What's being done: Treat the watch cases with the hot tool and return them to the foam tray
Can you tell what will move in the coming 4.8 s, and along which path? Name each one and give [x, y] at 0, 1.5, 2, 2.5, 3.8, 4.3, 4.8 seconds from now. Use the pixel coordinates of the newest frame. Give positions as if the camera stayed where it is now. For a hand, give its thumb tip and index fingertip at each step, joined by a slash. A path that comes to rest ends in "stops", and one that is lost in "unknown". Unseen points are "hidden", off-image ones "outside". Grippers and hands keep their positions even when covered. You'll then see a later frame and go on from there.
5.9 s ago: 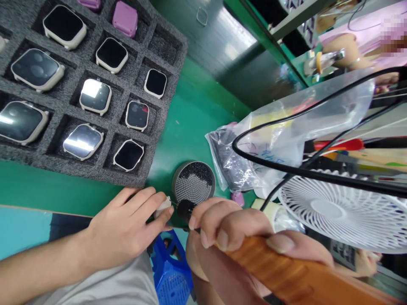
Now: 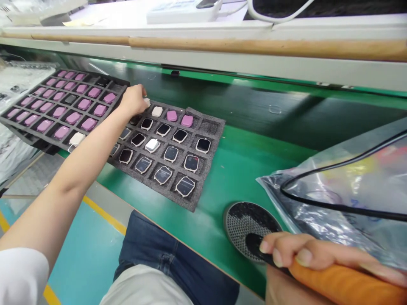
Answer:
orange corded hand tool: hidden hidden [290, 291] [369, 276] [359, 284] [313, 278] [309, 273]
white watch case: [146, 103] [206, 223] [205, 221] [209, 225] [213, 225] [211, 223] [209, 221]
left hand: [151, 106]/[148, 98] [208, 253]/[223, 247] [207, 252]/[221, 246] [201, 247]/[222, 248] [211, 261]/[224, 250] [215, 260]/[224, 249] [212, 254]/[224, 249]

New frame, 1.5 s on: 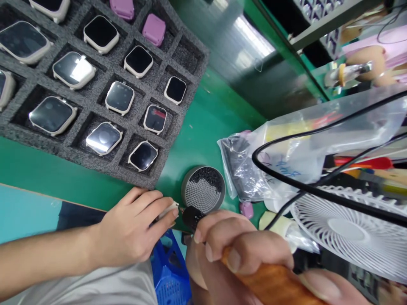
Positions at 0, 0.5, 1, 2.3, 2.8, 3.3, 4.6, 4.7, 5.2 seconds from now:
orange corded hand tool: hidden [258, 279] hidden outside [313, 293] [301, 280] [271, 266] [292, 273] [395, 289]
white watch case: [169, 210] [168, 207] [172, 211] [175, 205] [173, 205] [172, 204] [168, 201] [169, 203] [172, 206]

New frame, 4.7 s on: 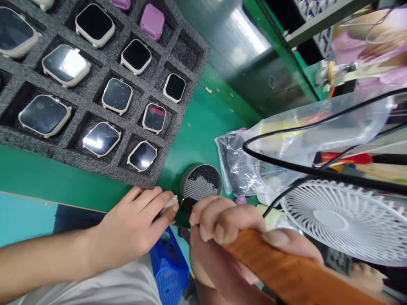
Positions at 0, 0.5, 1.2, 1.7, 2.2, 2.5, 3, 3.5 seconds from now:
orange corded hand tool: [289, 269] [377, 279] [355, 280] [323, 285] [304, 280] [311, 288] [381, 278] [380, 296]

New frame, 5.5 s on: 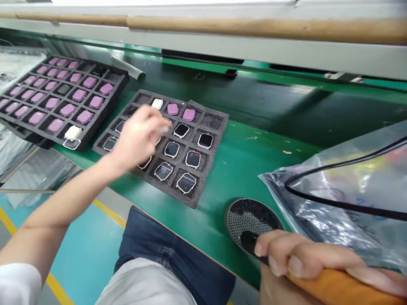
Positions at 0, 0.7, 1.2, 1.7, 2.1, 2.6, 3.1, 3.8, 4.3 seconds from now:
orange corded hand tool: hidden hidden hidden outside outside [340, 286] [327, 285] outside outside
white watch case: [157, 104] [173, 113] [183, 119] [217, 236] [218, 234] [214, 230] [212, 228] stops
left hand: [159, 130]/[169, 127] [165, 105]/[160, 97] [192, 128]/[186, 115] [206, 249]/[221, 242] [210, 248]/[225, 242] [210, 251]/[223, 243] [211, 251]/[223, 242] [211, 251]/[223, 239] [210, 249]/[222, 238]

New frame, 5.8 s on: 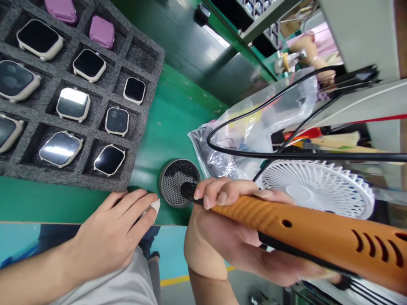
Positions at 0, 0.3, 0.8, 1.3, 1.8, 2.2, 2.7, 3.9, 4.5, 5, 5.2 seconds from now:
orange corded hand tool: [302, 229] [297, 228] [274, 260] [255, 255] [239, 251] [235, 254] [236, 251] [311, 240] [295, 233] [265, 262] [256, 258]
left hand: [141, 223]/[155, 212] [144, 221]/[156, 211] [154, 222]/[161, 206] [153, 220]/[160, 206] [151, 221]/[159, 206] [152, 221]/[160, 205] [154, 220]/[160, 203] [150, 220]/[156, 207] [149, 218]/[160, 208] stops
right hand: [333, 274]/[268, 196] [319, 263]/[259, 194] [303, 287]/[275, 238] unknown

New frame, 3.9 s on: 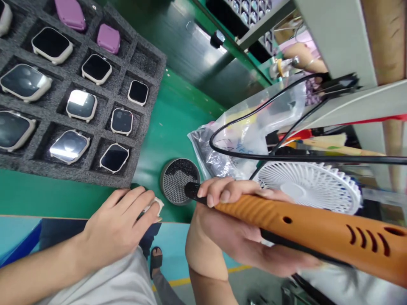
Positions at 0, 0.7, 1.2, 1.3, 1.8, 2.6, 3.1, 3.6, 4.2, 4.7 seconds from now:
orange corded hand tool: [299, 225] [285, 219] [260, 245] [252, 243] [236, 238] [299, 237] [288, 227] [283, 228] [271, 245] [252, 232]
right hand: [333, 268]/[267, 195] [312, 255]/[255, 192] [300, 268]/[259, 223] [280, 259]/[246, 223] [247, 261]/[237, 229] [353, 288]/[277, 209] [343, 264]/[259, 198] [341, 264]/[258, 197] [283, 269]/[272, 227] [238, 264]/[239, 210]

